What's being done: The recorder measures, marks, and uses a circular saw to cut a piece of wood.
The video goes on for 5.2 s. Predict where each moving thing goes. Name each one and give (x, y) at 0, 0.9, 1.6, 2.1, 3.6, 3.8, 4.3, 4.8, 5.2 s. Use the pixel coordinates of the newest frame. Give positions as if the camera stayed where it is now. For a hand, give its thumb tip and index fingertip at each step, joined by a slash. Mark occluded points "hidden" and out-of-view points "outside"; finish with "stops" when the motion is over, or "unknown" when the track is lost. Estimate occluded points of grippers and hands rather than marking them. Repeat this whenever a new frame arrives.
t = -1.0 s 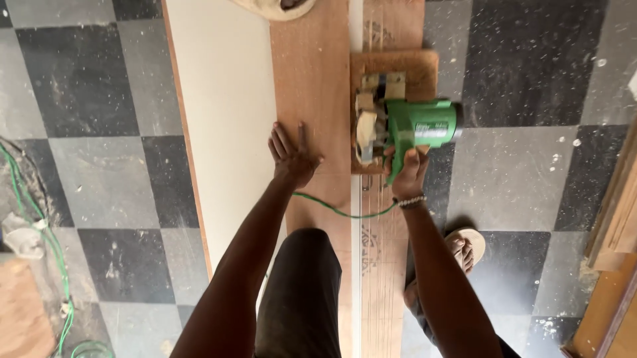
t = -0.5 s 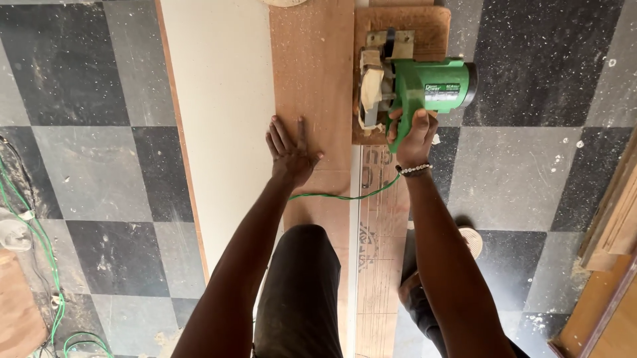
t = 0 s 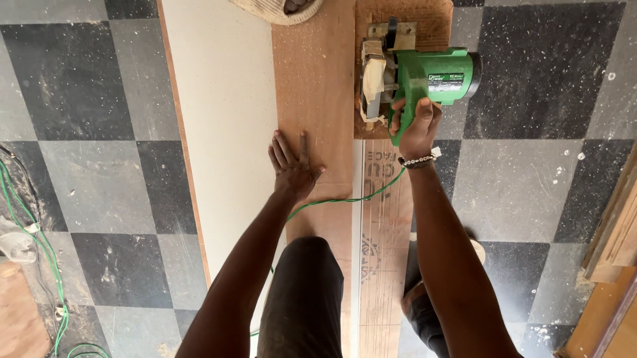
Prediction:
green circular saw with wooden base: (413, 76) outside outside outside outside outside outside outside outside
left hand: (325, 165)/(300, 132) (325, 166)/(301, 132) (326, 161)/(302, 129) (322, 152)/(299, 120) outside outside outside outside outside
right hand: (431, 99)/(397, 108) (440, 12)/(409, 31) outside outside outside outside outside outside outside

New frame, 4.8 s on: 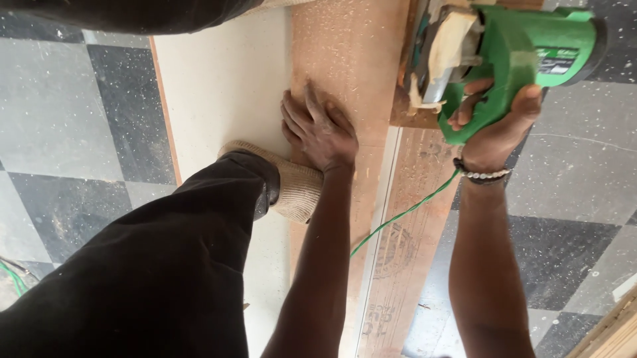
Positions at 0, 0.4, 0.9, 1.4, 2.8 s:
green circular saw with wooden base: (496, 52) (491, 48) (497, 38) (501, 22) (627, 196)
right hand: (542, 108)/(472, 92) (548, 92)/(474, 85) (555, 71)/(479, 72) (562, 49)/(484, 55) outside/(616, 276)

